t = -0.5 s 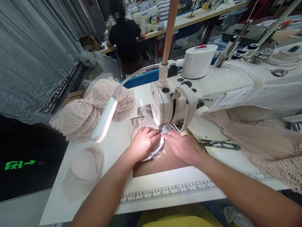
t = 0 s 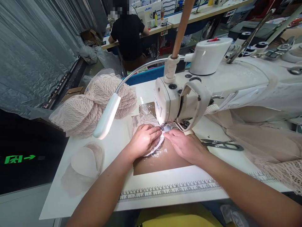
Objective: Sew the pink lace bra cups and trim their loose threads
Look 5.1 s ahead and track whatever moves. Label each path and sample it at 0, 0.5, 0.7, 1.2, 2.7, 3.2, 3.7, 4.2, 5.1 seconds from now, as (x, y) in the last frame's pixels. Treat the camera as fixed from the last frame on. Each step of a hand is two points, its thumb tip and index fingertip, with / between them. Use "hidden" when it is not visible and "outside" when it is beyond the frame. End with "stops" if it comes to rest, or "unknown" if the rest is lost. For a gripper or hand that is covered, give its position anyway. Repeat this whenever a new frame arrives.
pink lace bra cup: (147, 136) (144, 132) (144, 132) (145, 132) (145, 133) (144, 130) (142, 129) stops
left hand: (160, 139)/(164, 132) (163, 148)/(165, 139) (161, 146)/(164, 140) (160, 143)/(164, 137) (162, 144)/(162, 140) (160, 144)/(164, 141) (162, 143)/(165, 139) (161, 143)/(165, 137) (162, 146)/(165, 141)
right hand: (171, 138)/(163, 135) (173, 136)/(166, 134) (172, 139)/(164, 137) (173, 139)/(165, 136) (175, 139)/(166, 136) (175, 139)/(167, 138) (171, 142)/(165, 141) (171, 142)/(166, 142) (174, 137)/(166, 134)

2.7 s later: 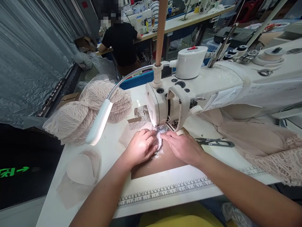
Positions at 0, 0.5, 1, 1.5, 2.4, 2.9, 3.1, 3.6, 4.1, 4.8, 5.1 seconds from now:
pink lace bra cup: (141, 136) (140, 133) (138, 132) (138, 131) (137, 132) (136, 132) (136, 130) (133, 129) (127, 129) stops
pink lace bra cup: (79, 175) (79, 175) (79, 175) (79, 175) (79, 175) (79, 175) (79, 175) (79, 175) (79, 175) (110, 185) (164, 170)
left hand: (158, 146)/(158, 141) (155, 146)/(160, 142) (157, 145)/(161, 140) (157, 145)/(160, 138) (157, 148)/(160, 142) (158, 145)/(161, 139) (157, 144)/(161, 137) (150, 135)/(153, 129) (138, 131)/(140, 125) (103, 171)/(102, 169) (148, 160)/(146, 156)
right hand: (170, 139)/(161, 137) (170, 140)/(162, 140) (167, 143)/(161, 143) (167, 143)/(162, 144) (169, 138)/(161, 135) (170, 141)/(161, 139) (170, 140)/(161, 137) (167, 139)/(159, 137) unknown

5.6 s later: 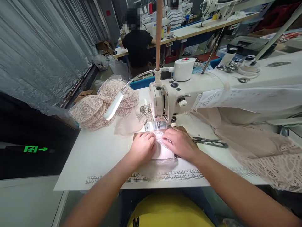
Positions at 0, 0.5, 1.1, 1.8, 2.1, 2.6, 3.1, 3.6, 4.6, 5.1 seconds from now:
pink lace bra cup: (159, 153) (157, 153) (156, 148) (153, 145) (152, 145) (150, 146) (150, 144) (148, 142) (147, 139) (147, 137)
left hand: (156, 143)/(156, 144) (153, 143)/(160, 134) (154, 139)/(159, 128) (153, 136)/(159, 132) (158, 138)/(159, 135) (153, 136)/(159, 133) (155, 135)/(160, 134) (153, 137)/(160, 133) (153, 136)/(160, 131) (153, 135)/(160, 130)
right hand: (165, 139)/(164, 141) (164, 137)/(161, 135) (166, 133)/(164, 135) (168, 132)/(164, 134) (167, 133)/(165, 138) (167, 135)/(164, 138) (165, 134)/(160, 135) (168, 132)/(161, 131) (167, 132)/(162, 133) (166, 132)/(162, 134)

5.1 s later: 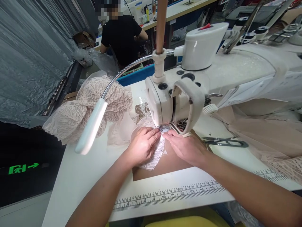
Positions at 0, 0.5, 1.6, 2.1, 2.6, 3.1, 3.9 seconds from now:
pink lace bra cup: (148, 145) (147, 141) (146, 141) (147, 140) stops
left hand: (156, 143)/(162, 135) (158, 145)/(159, 132) (154, 140)/(150, 148) (157, 147)/(163, 140) (161, 146)/(163, 136) (157, 150)/(162, 142) (158, 155)/(164, 150)
right hand: (172, 137)/(165, 139) (171, 138)/(163, 137) (172, 144)/(163, 146) (172, 145)/(167, 147) (171, 143)/(165, 143) (171, 148)/(165, 148) (167, 162)/(165, 159)

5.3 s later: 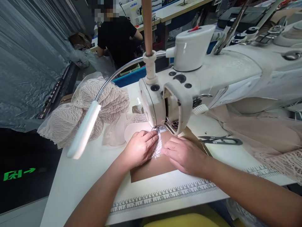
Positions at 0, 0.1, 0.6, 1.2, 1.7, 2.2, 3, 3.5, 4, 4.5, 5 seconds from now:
pink lace bra cup: (143, 137) (143, 137) (142, 135) (140, 130) (137, 128) (147, 144) (145, 143) (143, 141) (140, 138) (139, 137) (135, 132)
left hand: (156, 145)/(160, 137) (155, 145)/(159, 137) (156, 144)/(160, 136) (154, 142)/(159, 136) (152, 139)/(155, 133) (155, 153)/(150, 146) (159, 152)/(161, 138) (156, 146)/(160, 137) (153, 141)/(157, 133) (153, 142)/(159, 137) (147, 136)/(153, 130)
right hand: (170, 155)/(166, 155) (170, 154)/(166, 155) (171, 147)/(162, 146) (172, 139)/(162, 136) (171, 138)/(162, 137) (170, 137)/(162, 136) (169, 143)/(164, 143) (169, 148)/(165, 148) (169, 146)/(164, 146) (168, 145)/(162, 144) (165, 142)/(159, 139)

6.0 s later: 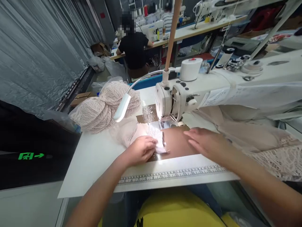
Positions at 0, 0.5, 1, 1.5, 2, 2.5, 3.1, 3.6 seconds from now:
pink lace bra cup: (150, 139) (149, 144) (151, 143) (152, 149) (154, 149) (155, 150) (156, 150) (161, 162)
black metal thread snips: (209, 132) (209, 132) (203, 132) (175, 135) (176, 130) (176, 129) (176, 130) (168, 136)
left hand: (154, 149)/(159, 149) (168, 166)/(170, 152) (151, 141)/(150, 125) (148, 133)/(149, 128) (147, 132)/(148, 132) (148, 132)/(150, 134) (148, 135)/(150, 133) (159, 143)/(160, 133)
right hand: (191, 140)/(185, 135) (212, 140)/(202, 137) (207, 137)/(199, 132) (168, 141)/(166, 136) (170, 137)/(167, 137) (170, 136)/(167, 134) (171, 136)/(167, 134) (162, 140)/(164, 143)

